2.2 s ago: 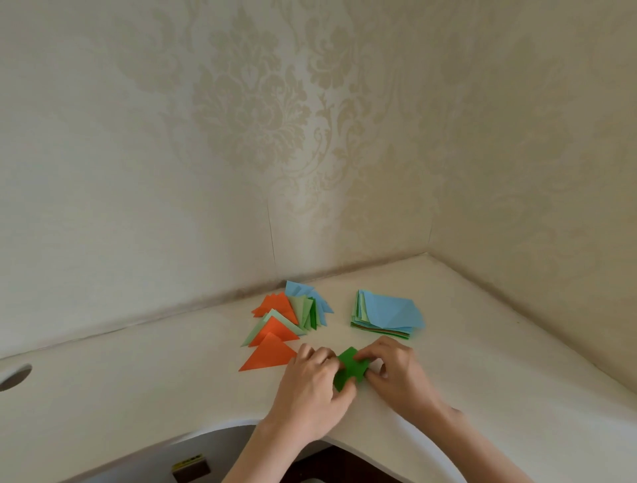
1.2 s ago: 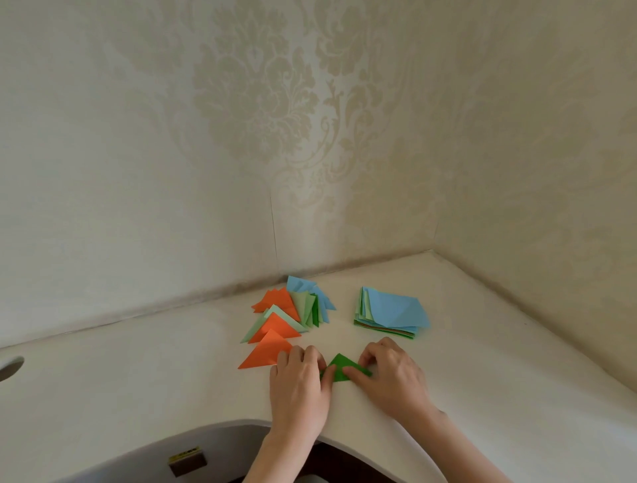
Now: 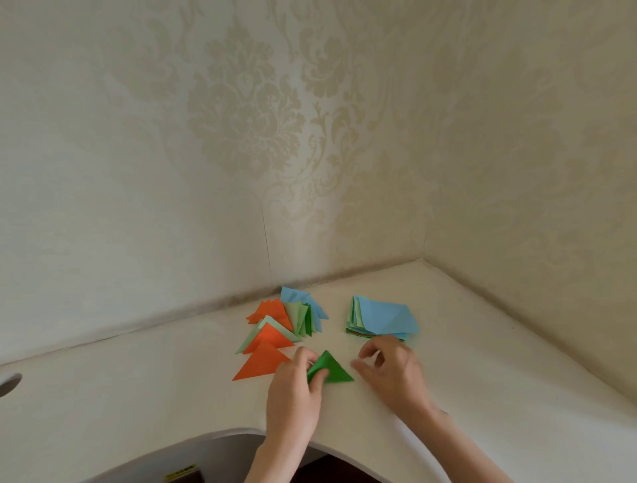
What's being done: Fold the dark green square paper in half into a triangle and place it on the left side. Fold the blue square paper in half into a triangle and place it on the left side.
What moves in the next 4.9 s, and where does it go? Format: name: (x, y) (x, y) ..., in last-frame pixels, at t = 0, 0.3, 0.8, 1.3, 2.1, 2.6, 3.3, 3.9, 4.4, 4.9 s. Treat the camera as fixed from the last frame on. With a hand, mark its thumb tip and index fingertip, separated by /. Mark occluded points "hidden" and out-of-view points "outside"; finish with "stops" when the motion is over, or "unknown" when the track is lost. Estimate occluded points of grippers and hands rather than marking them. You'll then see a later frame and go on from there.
dark green paper: (329, 369) (267, 368) (256, 349) (251, 352) stops
blue paper: (386, 318) (386, 318) (378, 311) (380, 312) (368, 320) (339, 360) (337, 361) (331, 369) (338, 369) (337, 366)
left hand: (325, 367)/(319, 363) (266, 368)/(255, 361) (257, 358)/(252, 350) (285, 348)/(283, 349) (315, 366)/(315, 357) (339, 388)/(333, 385) (342, 388)/(336, 384) (317, 387)/(331, 376) (328, 380)/(324, 380) (329, 373)/(322, 351)
right hand: (354, 363)/(363, 359) (375, 338)/(382, 320) (370, 331)/(374, 325) (373, 328)/(375, 330) (374, 326)/(374, 326) (339, 390)/(340, 385) (343, 394)/(340, 370) (344, 383)/(346, 384) (344, 396)/(355, 395) (339, 385)/(353, 381)

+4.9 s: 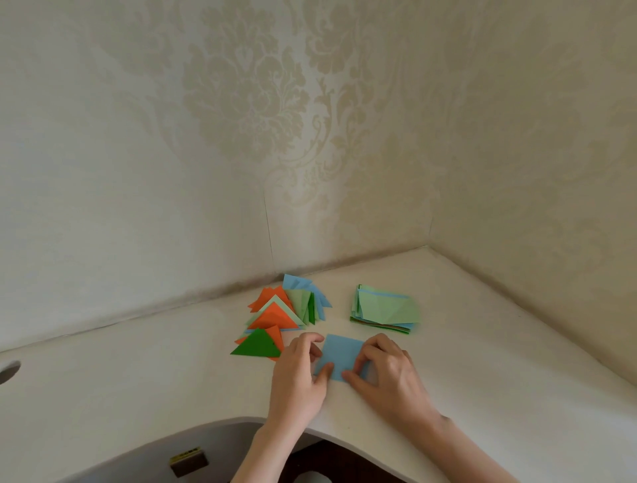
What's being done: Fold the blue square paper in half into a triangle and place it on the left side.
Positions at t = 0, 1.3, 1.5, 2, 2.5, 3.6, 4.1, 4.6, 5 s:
blue paper: (342, 357) (337, 357) (337, 353) (336, 356) (336, 356) (271, 357) (272, 336) (265, 337) (265, 337)
light green paper: (386, 309) (386, 309) (386, 309) (386, 309) (386, 309) (376, 310) (376, 304) (356, 345) (352, 351)
left hand: (334, 362)/(327, 340) (314, 373)/(310, 371) (323, 364)/(312, 367) (321, 359)/(310, 358) (306, 361)/(312, 358) (256, 355)/(256, 347) (262, 344)/(258, 330) (319, 364)/(321, 354) (338, 371)/(339, 360)
right hand: (344, 374)/(358, 370) (352, 356)/(358, 358) (347, 351)/(360, 356) (344, 352)/(359, 351) (355, 351)/(359, 343) (370, 328)/(376, 321) (381, 314)/(383, 316) (352, 361)/(354, 363) (347, 368)/(346, 364)

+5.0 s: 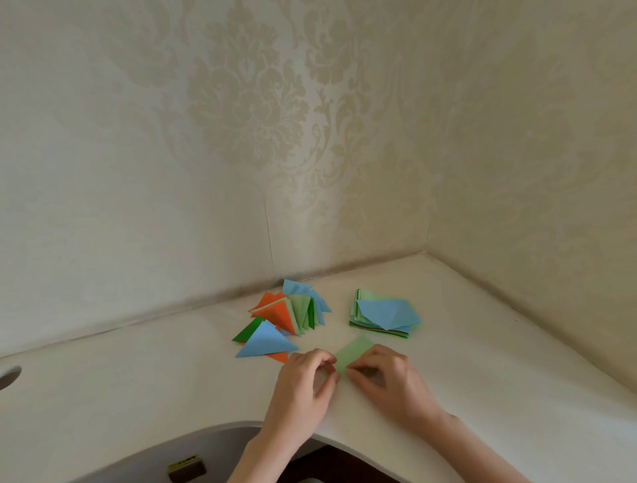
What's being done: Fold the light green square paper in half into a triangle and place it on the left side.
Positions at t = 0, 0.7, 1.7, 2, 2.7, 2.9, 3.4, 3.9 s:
light green paper: (351, 354) (347, 363) (344, 355) (341, 355) (343, 357) (348, 359) (338, 368) (329, 361)
left hand: (338, 375)/(339, 364) (332, 370)/(341, 359) (331, 373)/(336, 372) (333, 367)/(333, 358) (325, 364)/(328, 353) (324, 363)/(338, 361) (347, 370)/(338, 367) (320, 374)/(311, 374)
right hand: (347, 372)/(345, 368) (351, 376)/(350, 355) (349, 384)/(354, 376) (347, 365)/(354, 370) (351, 373)/(351, 349) (372, 370)/(353, 344) (348, 370)/(346, 362) (335, 362)/(346, 361)

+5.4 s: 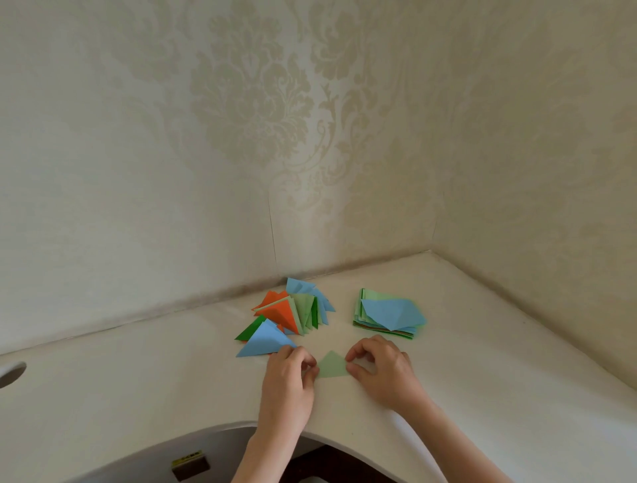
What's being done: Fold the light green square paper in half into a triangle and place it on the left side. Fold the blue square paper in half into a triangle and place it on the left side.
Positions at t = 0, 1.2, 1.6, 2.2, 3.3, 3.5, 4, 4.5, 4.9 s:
light green paper: (332, 365) (265, 347) (257, 348) stops
blue paper: (394, 313) (385, 309) (361, 322) (355, 346) (352, 348) (345, 354) (350, 352) stops
left hand: (312, 367)/(313, 367) (254, 347)/(257, 340) (280, 340)/(282, 335) (339, 364)/(333, 365) (315, 364)/(338, 350) (318, 367)/(338, 349) (333, 360)/(340, 355) (344, 355)/(339, 337) (339, 357)/(335, 330)
right hand: (346, 361)/(348, 357) (386, 328)/(388, 320) (373, 332)/(371, 332) (351, 370)/(352, 372) (348, 367)/(354, 365) (352, 363)/(354, 369) (360, 366)/(362, 369) (348, 362)/(361, 368) (345, 368)/(354, 355)

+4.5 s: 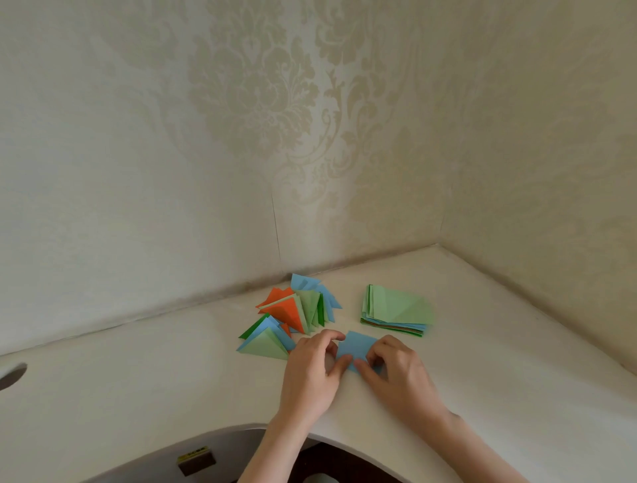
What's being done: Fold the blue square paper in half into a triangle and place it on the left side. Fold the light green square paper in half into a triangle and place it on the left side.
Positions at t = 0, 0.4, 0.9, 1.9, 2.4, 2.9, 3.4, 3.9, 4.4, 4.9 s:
blue paper: (355, 349) (358, 351) (364, 359) (351, 363) (350, 363) (350, 366) (353, 360) (283, 363) (280, 338) (274, 344)
light green paper: (401, 306) (401, 306) (401, 306) (401, 306) (401, 306) (401, 306) (401, 306) (401, 306) (389, 305) (363, 341)
left hand: (352, 354)/(347, 335) (347, 355)/(342, 328) (338, 354)/(352, 354) (340, 371)/(330, 372) (343, 364)/(335, 364) (331, 365)/(332, 369) (344, 357)/(340, 346) (265, 352)/(266, 347) (263, 346)/(261, 337) (326, 352)/(331, 343)
right hand: (356, 361)/(370, 368) (354, 367)/(362, 353) (415, 366)/(381, 340) (356, 362)/(372, 368) (361, 364)/(368, 356) (373, 362)/(371, 360) (372, 358)/(368, 355) (378, 318)/(385, 300) (386, 323)/(382, 317) (360, 366)/(354, 354)

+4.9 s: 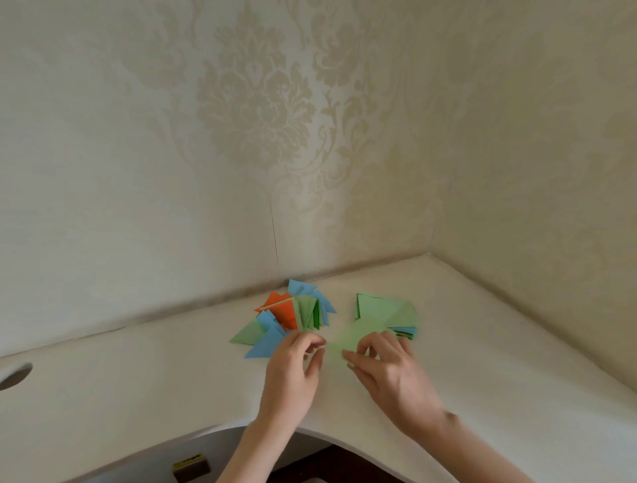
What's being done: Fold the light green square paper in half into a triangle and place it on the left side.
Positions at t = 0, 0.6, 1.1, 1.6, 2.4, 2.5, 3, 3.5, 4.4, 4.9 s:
light green paper: (354, 339) (356, 346) (354, 347) (354, 348) (353, 357) (353, 356) (348, 357) (353, 362) (336, 361) (336, 358)
left hand: (321, 352)/(325, 344) (348, 371)/(347, 358) (347, 371)/(348, 357) (323, 376)/(344, 361) (343, 373)/(345, 366) (342, 371)/(343, 361) (338, 368)/(341, 343) (321, 366)/(347, 375) (328, 375)/(322, 376) (330, 368)/(324, 348)
right hand: (353, 366)/(347, 354) (350, 377)/(351, 362) (353, 379)/(354, 362) (347, 377)/(354, 373) (355, 384)/(365, 384) (354, 376)/(365, 380) (351, 376)/(355, 362) (408, 374)/(369, 349) (352, 366)/(357, 366) (338, 359)/(359, 362)

